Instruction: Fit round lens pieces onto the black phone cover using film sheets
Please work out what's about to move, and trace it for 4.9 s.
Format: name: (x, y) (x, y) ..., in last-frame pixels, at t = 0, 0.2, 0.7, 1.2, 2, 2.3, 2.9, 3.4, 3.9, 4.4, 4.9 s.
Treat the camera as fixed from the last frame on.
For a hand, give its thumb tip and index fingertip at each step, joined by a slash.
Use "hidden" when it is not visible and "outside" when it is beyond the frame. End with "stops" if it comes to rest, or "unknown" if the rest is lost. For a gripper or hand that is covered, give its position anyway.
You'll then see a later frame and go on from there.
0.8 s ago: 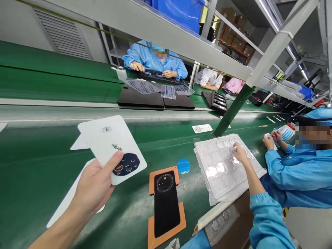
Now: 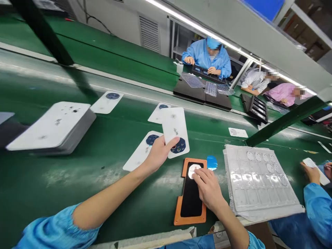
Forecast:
white phone back cover with grey inner side: (175, 131) (175, 139) (188, 149) (187, 153) (193, 163) (191, 153) (197, 192) (195, 187) (193, 196) (194, 195) (226, 174)
round white lens piece: (195, 172) (194, 171) (198, 174) (198, 174) (198, 174) (198, 174) hidden hidden hidden hidden (208, 176)
round blue protective film: (178, 145) (179, 153) (198, 155) hidden hidden (203, 153) (212, 163) stops
left hand: (180, 137)/(181, 135) (186, 147)/(183, 143) (197, 154)/(198, 156) (195, 156)/(198, 153) (196, 167)/(202, 152) (192, 155)/(199, 157) (189, 189)/(202, 182) (187, 186)/(193, 177) (183, 197)/(191, 183) (182, 201)/(192, 184) (204, 183)/(201, 182)
right hand: (201, 181)/(191, 177) (198, 179)/(192, 176) (201, 158)/(199, 158) (202, 155)/(199, 156) (205, 156)/(201, 157) (210, 156)/(207, 158) (211, 185)/(202, 178) (205, 182)/(197, 176) (206, 194)/(195, 181) (205, 197)/(196, 182) (220, 180)/(216, 175)

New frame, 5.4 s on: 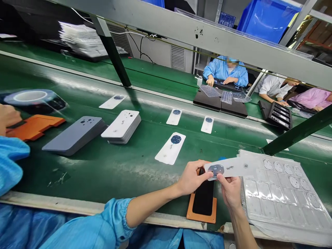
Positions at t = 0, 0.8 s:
white phone back cover with grey inner side: (229, 168) (236, 132)
round white lens piece: (216, 170) (231, 127)
left hand: (214, 173)/(209, 176) (215, 175)/(215, 168)
right hand: (217, 174)/(216, 169) (203, 128)/(214, 123)

